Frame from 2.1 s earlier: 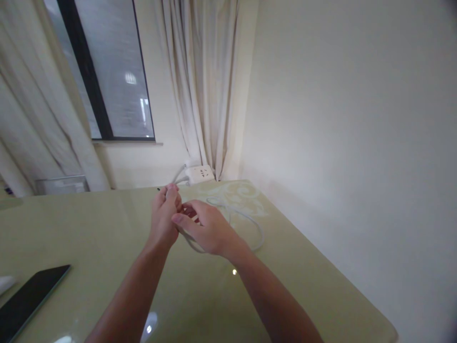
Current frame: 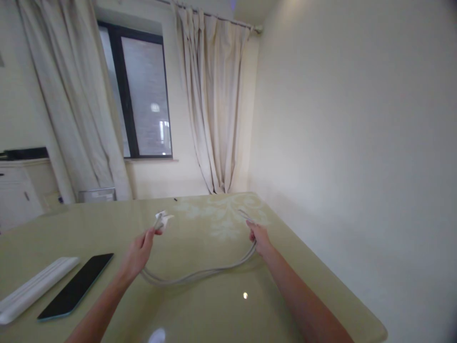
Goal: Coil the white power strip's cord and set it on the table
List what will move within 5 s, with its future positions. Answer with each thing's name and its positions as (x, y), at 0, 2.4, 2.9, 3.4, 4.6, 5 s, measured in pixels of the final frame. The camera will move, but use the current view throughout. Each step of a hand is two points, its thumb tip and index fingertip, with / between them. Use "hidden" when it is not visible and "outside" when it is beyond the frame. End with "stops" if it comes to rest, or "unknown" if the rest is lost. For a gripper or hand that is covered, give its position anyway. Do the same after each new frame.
white power strip with cord: (164, 220) (225, 220) (189, 201) (152, 212) (241, 213) (240, 216)
right hand: (245, 219)/(251, 227) (184, 289)/(193, 258) (191, 235)/(181, 234) (194, 212)/(186, 236) (258, 218)/(264, 220) (258, 214)/(269, 213)

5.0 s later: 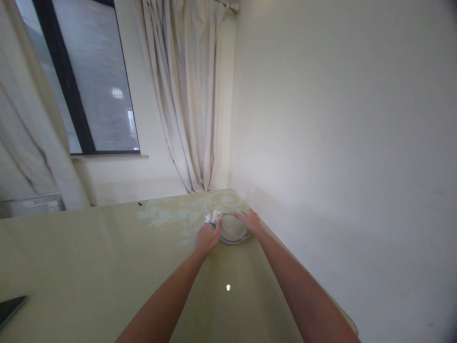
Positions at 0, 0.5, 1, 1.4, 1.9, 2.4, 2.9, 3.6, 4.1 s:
white power strip with cord: (216, 216) (217, 217) (215, 219) (215, 219) (216, 220) (215, 220) (215, 220) (216, 222) (160, 214)
left hand: (220, 219)/(213, 230) (186, 272)/(180, 283) (177, 280)/(174, 290) (177, 281)/(175, 291) (178, 283)/(176, 291) (179, 284)/(180, 290) (180, 285)/(181, 291) (181, 285)/(182, 290) (168, 254)/(175, 263)
right hand: (235, 213)/(247, 210) (221, 233)/(226, 216) (218, 244)/(221, 227) (221, 239)/(224, 223) (222, 236)/(227, 218) (216, 249)/(219, 254) (217, 245)/(222, 253) (223, 235)/(220, 233) (195, 207)/(191, 213)

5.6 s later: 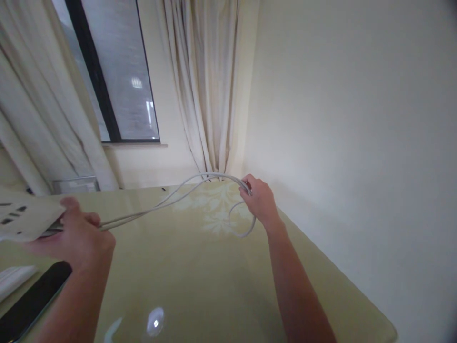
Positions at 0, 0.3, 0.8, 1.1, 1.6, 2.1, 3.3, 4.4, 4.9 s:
white power strip with cord: (25, 217) (8, 241) (153, 174) (178, 180) (186, 194) (162, 214) (83, 263) (83, 234) outside
left hand: (84, 195)/(55, 216) (64, 192)/(77, 213) (169, 208)/(160, 201) (181, 200)/(179, 198) (179, 198)/(182, 195) (197, 200)/(196, 199) (185, 199)/(178, 200) (157, 189)/(156, 198) (75, 197)/(89, 214)
right hand: (242, 188)/(241, 186) (227, 203)/(228, 203) (176, 227)/(175, 222) (172, 220)/(174, 232) (197, 197)/(186, 204) (199, 193)/(189, 208) (196, 213)/(184, 208) (227, 212)/(213, 199) (326, 181)/(318, 195)

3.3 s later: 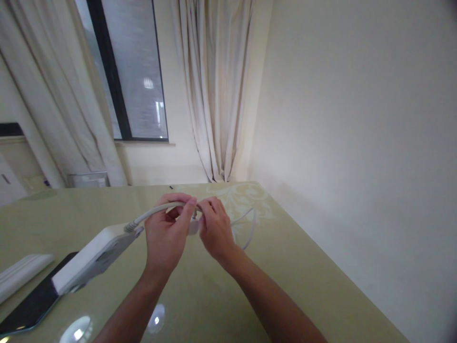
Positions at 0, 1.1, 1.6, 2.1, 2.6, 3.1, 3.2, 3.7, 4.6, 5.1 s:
white power strip with cord: (96, 257) (99, 229) outside (60, 197) (138, 158) (189, 163) (191, 161) (200, 172) (195, 192) (197, 198)
left hand: (195, 199)/(188, 201) (168, 188)/(166, 196) (90, 192)/(102, 210) (138, 190)/(137, 198) (173, 183)/(177, 176) (200, 191)/(207, 193) (204, 192)/(212, 191) (209, 196)/(208, 195) (197, 189)/(196, 195) (190, 182)/(190, 191)
right hand: (204, 214)/(192, 208) (238, 215)/(223, 201) (339, 187)/(331, 202) (307, 169)/(311, 177) (200, 198)/(199, 203) (198, 196)/(200, 210) (200, 195)/(200, 209) (209, 189)/(213, 208) (204, 188)/(209, 186) (212, 205)/(200, 186)

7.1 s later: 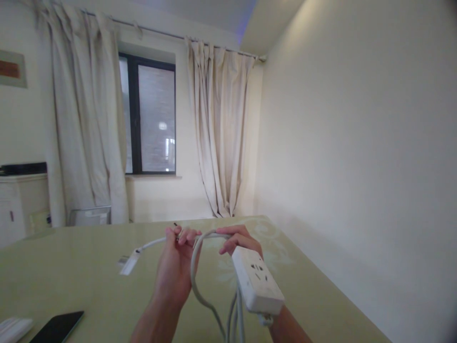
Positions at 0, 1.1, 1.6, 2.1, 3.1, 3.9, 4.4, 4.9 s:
white power strip with cord: (256, 278) (321, 215) (248, 216) (250, 221) (259, 218) (223, 248) (198, 211) (188, 207)
left hand: (168, 222)/(175, 230) (126, 212)/(126, 231) (190, 223)/(193, 222) (214, 236)/(216, 258) (208, 233)/(215, 234) (241, 277)/(234, 256) (207, 227)/(198, 230) (211, 230)/(202, 240)
right hand: (225, 244)/(222, 254) (289, 208)/(290, 228) (236, 235)/(243, 232) (232, 232)/(232, 231) (236, 230)/(242, 232) (216, 262)/(218, 230) (208, 263)/(204, 255) (207, 255)/(202, 248)

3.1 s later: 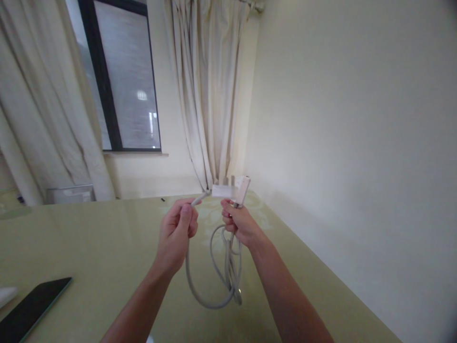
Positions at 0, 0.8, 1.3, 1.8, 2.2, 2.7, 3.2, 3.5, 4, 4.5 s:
white power strip with cord: (241, 190) (205, 218) (179, 183) (166, 180) (173, 181) (152, 177) (171, 183) (174, 185) (137, 170) (152, 166)
left hand: (189, 204)/(198, 205) (220, 241)/(216, 224) (188, 198)/(180, 202) (192, 201)/(184, 211) (196, 203)/(188, 211) (179, 193)/(177, 207) (193, 201)/(189, 208) (190, 230)/(190, 204) (188, 219)/(168, 191) (188, 232)/(177, 188)
right hand: (219, 202)/(226, 203) (199, 230)/(202, 202) (189, 231)/(187, 224) (188, 224)/(184, 218) (204, 216)/(197, 199) (197, 225)/(196, 227) (192, 228)/(194, 213) (192, 226)/(196, 204) (192, 242)/(193, 208) (202, 227)/(195, 206)

